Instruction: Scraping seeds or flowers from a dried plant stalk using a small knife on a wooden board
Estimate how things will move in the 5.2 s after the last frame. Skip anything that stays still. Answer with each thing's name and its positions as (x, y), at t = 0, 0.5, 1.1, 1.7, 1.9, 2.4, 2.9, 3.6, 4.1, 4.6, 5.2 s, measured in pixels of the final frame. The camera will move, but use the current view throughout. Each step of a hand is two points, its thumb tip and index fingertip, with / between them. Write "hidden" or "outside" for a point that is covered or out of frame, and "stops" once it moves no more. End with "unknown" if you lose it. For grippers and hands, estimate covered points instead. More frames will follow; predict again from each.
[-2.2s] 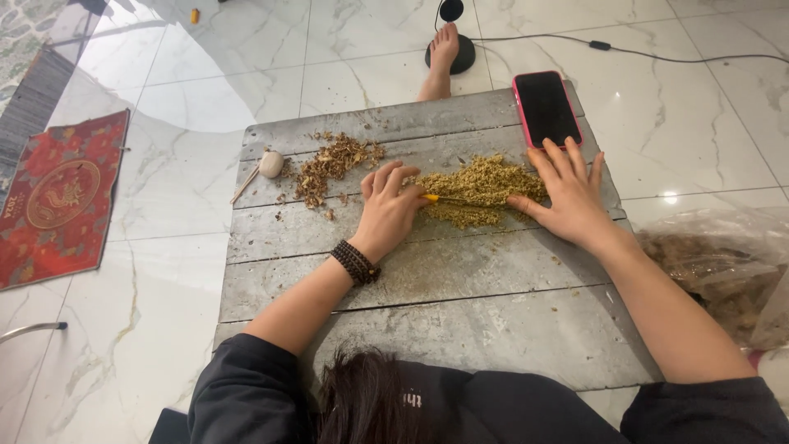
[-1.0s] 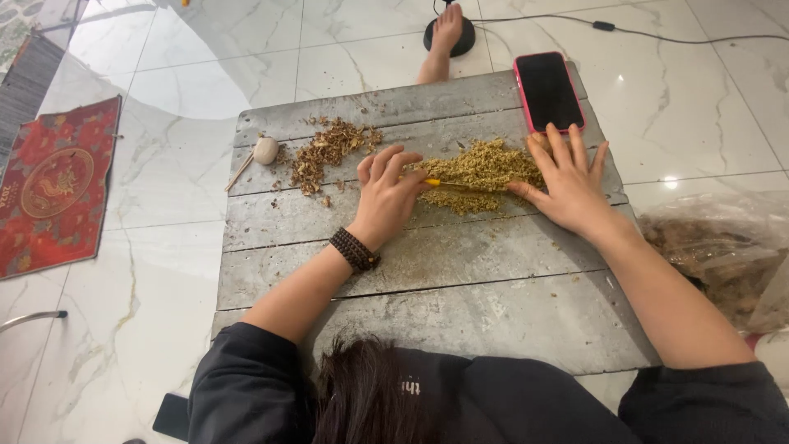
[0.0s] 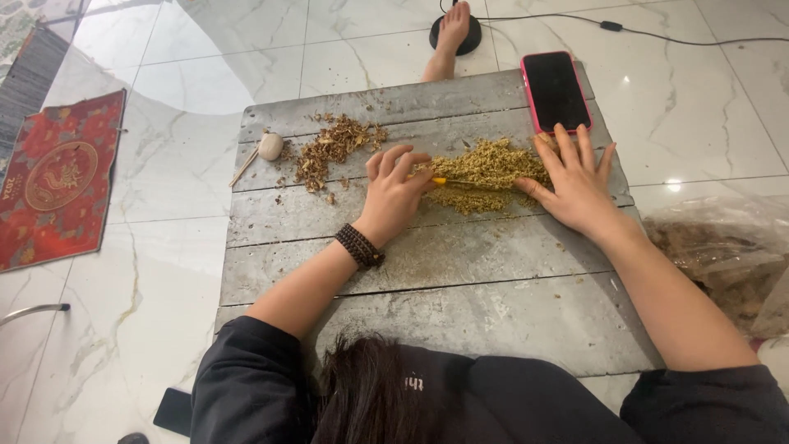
small knife with yellow handle: (457, 183) (458, 187) (459, 183) (457, 187) (459, 184) (458, 184) (458, 186) (457, 186) (441, 174) (433, 155) (424, 133)
left hand: (440, 180)/(430, 177) (438, 185)/(432, 180) (439, 177)/(434, 175) (437, 183)/(432, 180) (437, 176)/(435, 176) (435, 182)/(432, 177) (432, 184)/(434, 154) (436, 181)/(432, 177) (417, 166)/(415, 164) unknown
right hand: (517, 179)/(538, 141) (518, 179)/(540, 141) (515, 180)/(538, 140) (515, 180)/(537, 144) (515, 181)/(538, 144) (517, 180)/(539, 142) (516, 182)/(536, 144) (515, 185)/(536, 146) (535, 158)/(546, 132) (552, 159)/(558, 135) (554, 153)/(555, 145)

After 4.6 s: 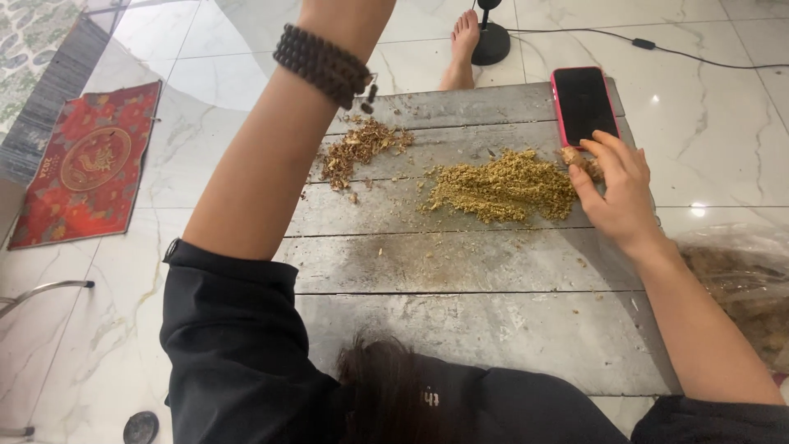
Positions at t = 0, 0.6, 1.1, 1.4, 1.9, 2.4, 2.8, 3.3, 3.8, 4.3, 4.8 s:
small knife with yellow handle: (452, 162) (444, 140) (444, 171) (469, 166) (472, 147) (482, 183) (490, 196) (493, 205) (490, 204) (494, 214) (497, 218)
small ginger root piece: (573, 157) (573, 154) (570, 153) (570, 156) (581, 166) stops
right hand: (574, 171)/(581, 146) (576, 165)/(577, 156) (585, 167)/(580, 155) (584, 174)/(581, 158) (578, 175)/(576, 156) (569, 170)/(570, 155) (544, 187)/(548, 174) (551, 178)/(566, 145) (544, 187)/(563, 149) (546, 185)/(563, 149) (548, 191)/(550, 159)

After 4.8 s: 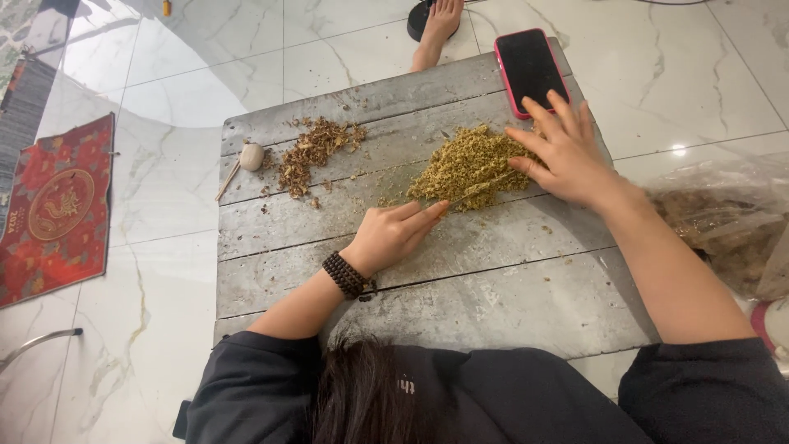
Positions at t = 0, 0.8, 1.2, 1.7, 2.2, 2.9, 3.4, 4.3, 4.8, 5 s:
small knife with yellow handle: (461, 196) (458, 199) (440, 197) (436, 200) (449, 207) (453, 207) (450, 202) (449, 205) (453, 199) (458, 193)
left hand: (434, 218)/(445, 203) (424, 215)/(436, 200) (406, 201)/(409, 196) (405, 212)/(405, 206) (411, 214)/(413, 209) (426, 214)/(422, 214) (412, 204)/(419, 201) (419, 210)/(420, 205) (423, 208)/(426, 202) (423, 200)/(427, 200)
right hand: (510, 160)/(509, 127) (502, 172)/(508, 125) (496, 174)/(499, 130) (488, 190)/(496, 181) (501, 195)/(511, 186) (507, 192)/(515, 189) (510, 188)/(517, 185) (502, 173)/(511, 130) (511, 170)/(505, 137) (513, 172)/(505, 141)

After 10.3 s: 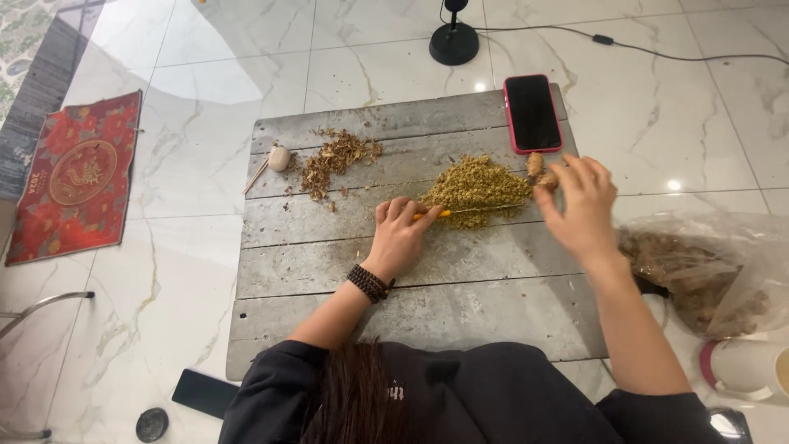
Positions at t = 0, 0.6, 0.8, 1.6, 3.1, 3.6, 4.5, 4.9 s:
left hand: (425, 221)/(439, 209) (428, 220)/(438, 207) (429, 220)/(439, 205) (425, 220)/(439, 209) (419, 223)/(433, 210) (421, 221)/(434, 210) (416, 216)/(427, 211) (414, 207)/(430, 199)
right hand: (536, 185)/(547, 168) (588, 198)/(586, 194) (584, 202)/(580, 198) (575, 196)/(583, 197) (581, 200)/(592, 196) (568, 199)/(579, 193) (503, 204)/(512, 203) (499, 204)/(509, 203)

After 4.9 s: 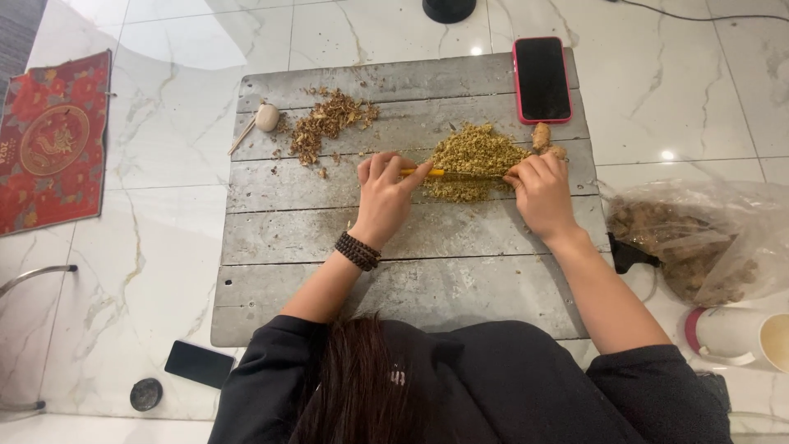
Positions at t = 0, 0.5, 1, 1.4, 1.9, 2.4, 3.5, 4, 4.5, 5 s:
small knife with yellow handle: (454, 174) (452, 172) (452, 176) (451, 181) (450, 182) (449, 190) (448, 181) (434, 162) (444, 178) (446, 187)
left hand: (411, 176)/(428, 167) (416, 171)/(431, 164) (416, 174)/(425, 172) (418, 182)/(428, 176) (417, 182)/(426, 178) (413, 193)/(424, 188) (416, 179)/(418, 180) (405, 166)/(406, 163) (411, 180)/(414, 178) (413, 189)/(417, 186)
right hand: (500, 175)/(510, 175) (498, 176)/(507, 177) (500, 176)/(508, 177) (500, 179)/(508, 180) (502, 176)/(508, 178) (505, 181)/(511, 183) (500, 183)/(504, 184) (520, 174)/(516, 165) (517, 172)/(518, 177) (503, 178)/(521, 162)

